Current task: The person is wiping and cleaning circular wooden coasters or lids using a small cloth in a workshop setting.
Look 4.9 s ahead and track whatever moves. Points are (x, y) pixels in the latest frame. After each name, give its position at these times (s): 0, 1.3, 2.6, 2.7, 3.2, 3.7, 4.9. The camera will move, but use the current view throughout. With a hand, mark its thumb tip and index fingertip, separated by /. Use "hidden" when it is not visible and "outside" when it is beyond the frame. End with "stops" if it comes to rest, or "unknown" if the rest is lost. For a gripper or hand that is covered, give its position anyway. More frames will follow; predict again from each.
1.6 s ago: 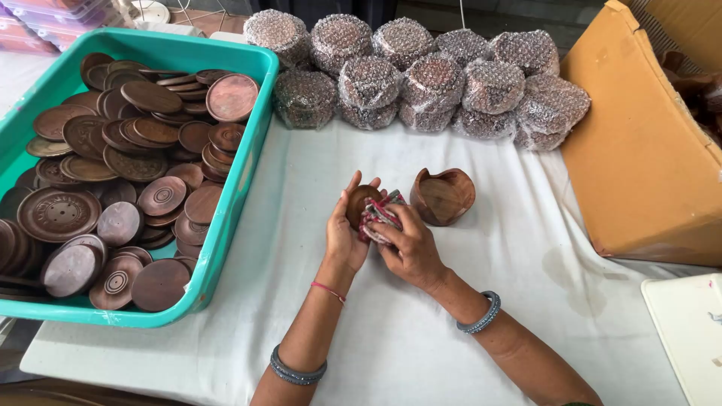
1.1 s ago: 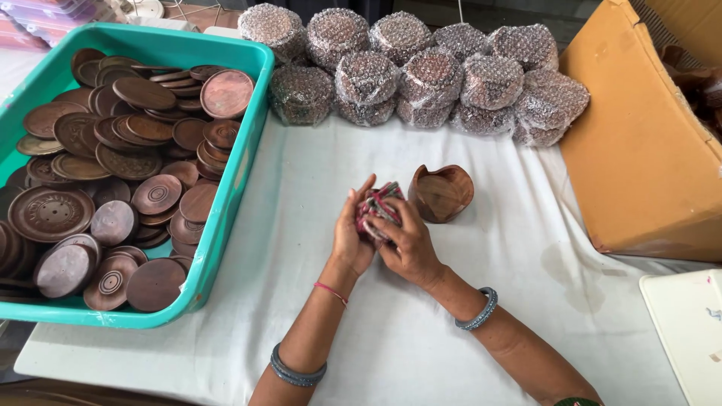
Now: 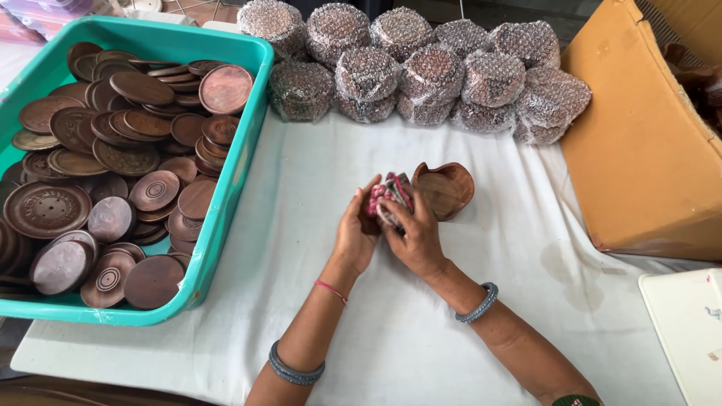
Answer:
pink and grey patterned cloth: (389, 200) (375, 211) (386, 203) (387, 201) (388, 198) (376, 219) (366, 230)
brown wooden coaster: (370, 213) hidden (369, 222) (366, 219) (369, 226) (350, 199) (442, 198)
left hand: (356, 190)/(382, 177) (347, 189)/(374, 175) (351, 190)/(380, 177) (348, 188)/(370, 172) (373, 196)/(372, 177) (343, 186)/(336, 148) (140, 225)/(132, 201)
right hand: (381, 219)/(381, 196) (363, 239)/(364, 211) (373, 226)/(380, 207) (379, 218)/(383, 200) (375, 219)/(380, 200) (371, 232)/(379, 212) (362, 249)/(365, 225)

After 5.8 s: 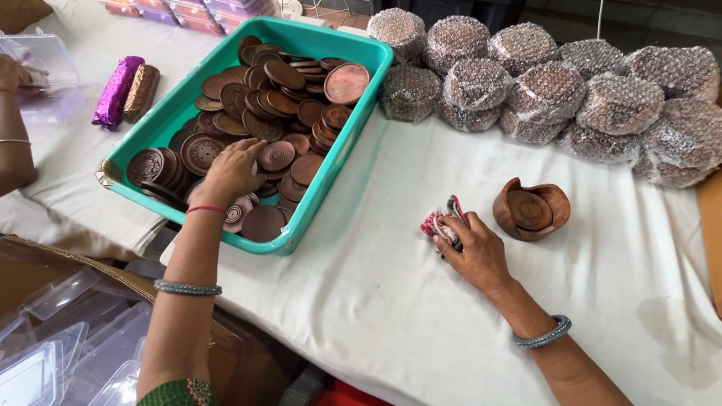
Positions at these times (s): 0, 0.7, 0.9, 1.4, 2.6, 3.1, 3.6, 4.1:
pink and grey patterned cloth: (443, 224) (442, 224) (441, 223) (441, 222) (458, 198) (452, 204) (459, 200) (466, 196)
wooden coaster with concentric rings: (276, 156) (275, 169) (270, 169) hidden (441, 209) (437, 198) (442, 207) (446, 214)
left hand: (264, 178)/(260, 139) (272, 190)/(276, 154) (272, 171)/(268, 160) (242, 141)/(241, 131) (435, 182)/(462, 184) (426, 182)/(451, 174) (435, 185)/(460, 181) (442, 186)/(465, 182)
right hand: (435, 238)/(443, 220) (435, 240)/(442, 220) (435, 240)/(442, 221) (434, 238)/(441, 220) (451, 224)/(451, 196) (446, 228)/(439, 203) (454, 220)/(451, 195) (460, 216)/(464, 188)

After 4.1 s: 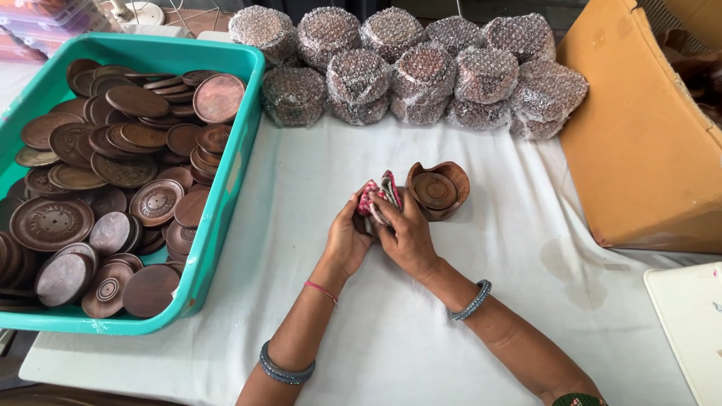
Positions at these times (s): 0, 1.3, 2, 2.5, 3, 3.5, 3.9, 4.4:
pink and grey patterned cloth: (378, 198) (381, 198) (372, 210) (382, 211) (370, 212) (365, 218) (375, 203) (376, 207)
wooden coaster with concentric rings: (363, 220) (366, 219) (359, 213) (354, 208) (353, 209) (352, 210) (353, 216) (361, 222)
left hand: (351, 194)/(374, 182) (355, 191)/(380, 187) (348, 191)/(374, 185) (332, 186)/(353, 181) (345, 190)/(376, 181) (329, 187)/(359, 174) (326, 186)/(361, 173) (342, 188)/(377, 179)
right hand: (377, 219)/(373, 191) (379, 221)/(372, 193) (370, 238)/(359, 216) (379, 210)/(384, 185) (369, 228)/(369, 200) (361, 243)/(352, 212) (373, 222)/(373, 198) (368, 228)/(365, 199)

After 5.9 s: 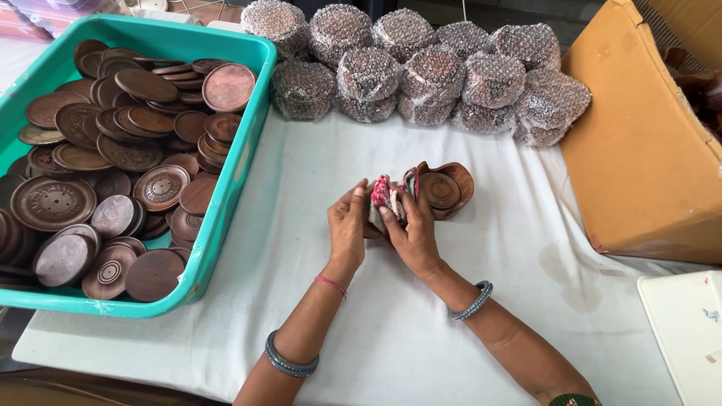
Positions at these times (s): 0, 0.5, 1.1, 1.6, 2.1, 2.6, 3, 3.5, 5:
pink and grey patterned cloth: (386, 200) (380, 206) (375, 210) (381, 208) (387, 204) (385, 216) (368, 227) (373, 221) (362, 236)
wooden coaster with concentric rings: (371, 221) hidden hidden (360, 206) (378, 197) (358, 200) (338, 185) (439, 185) (439, 191)
left hand: (361, 189)/(370, 181) (357, 187)/(380, 181) (348, 185)/(377, 181) (346, 185)/(358, 170) (362, 186)/(389, 189) (344, 181)/(361, 191) (322, 173)/(327, 165) (439, 177)/(433, 161) (98, 239)/(45, 244)
right hand: (382, 209)/(387, 185) (373, 221)/(376, 197) (370, 233)/(365, 204) (375, 224)/(382, 206) (378, 225)/(373, 194) (379, 216)/(380, 208) (367, 242)/(376, 222) (379, 237)/(386, 235) (361, 249)/(370, 230)

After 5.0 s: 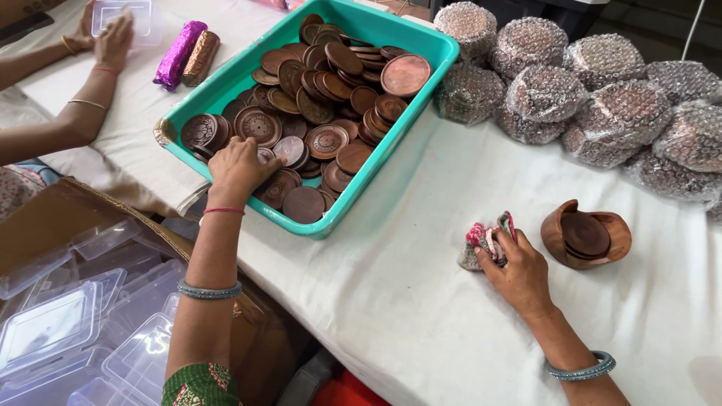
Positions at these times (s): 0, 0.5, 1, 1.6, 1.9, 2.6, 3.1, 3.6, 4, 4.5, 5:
pink and grey patterned cloth: (484, 240) (485, 242) (488, 241) (517, 225) (525, 221) (538, 217) (528, 218) (512, 223) (529, 227) (523, 220) (510, 227)
plain dark wooden coaster: (261, 159) (269, 150) (279, 140) (457, 172) (493, 208) (503, 215) (497, 229) (497, 218) (494, 216) (493, 232) (489, 229)
left hand: (285, 160)/(254, 152) (258, 151)/(249, 149) (270, 127)/(263, 131) (447, 160)/(440, 155) (486, 193)/(477, 198) (482, 187)/(519, 192) (487, 196)/(524, 203) (482, 190)/(520, 195) (483, 187)/(508, 201) (493, 196)/(518, 200) (490, 196)/(514, 202)
right hand: (478, 252)/(494, 239) (480, 250)/(494, 236) (481, 250)/(495, 234) (511, 231)/(524, 219) (513, 227)/(523, 215) (516, 234)/(534, 204) (507, 235)/(522, 202) (495, 245)/(503, 211) (527, 225)/(536, 210) (510, 234)/(521, 209) (492, 244)/(503, 214)

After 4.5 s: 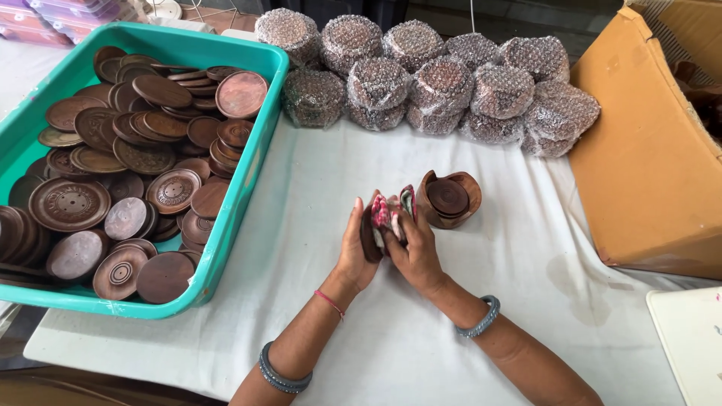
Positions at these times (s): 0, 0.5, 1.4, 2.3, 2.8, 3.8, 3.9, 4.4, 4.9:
pink and grey patterned cloth: (390, 213) (382, 223) (398, 207) (401, 231) (399, 225) (394, 240) (384, 246) (376, 255) (385, 262)
plain dark wooden coaster: (370, 232) (367, 230) (378, 233) (376, 214) (370, 231) (376, 189) (375, 187) (453, 191) (463, 196)
left hand: (357, 200)/(383, 193) (356, 200)/(381, 195) (387, 215)/(390, 198) (370, 200)/(377, 206) (371, 209)/(369, 210) (363, 200)/(365, 206) (363, 197)/(364, 205) (441, 182)/(435, 184) (422, 202)/(412, 186)
right hand: (384, 230)/(385, 204) (373, 245)/(372, 214) (391, 223)/(396, 200) (402, 209)/(394, 208) (392, 223)/(390, 216) (390, 223)/(384, 223) (379, 238)/(379, 232) (373, 254)/(382, 244) (374, 257)/(381, 241)

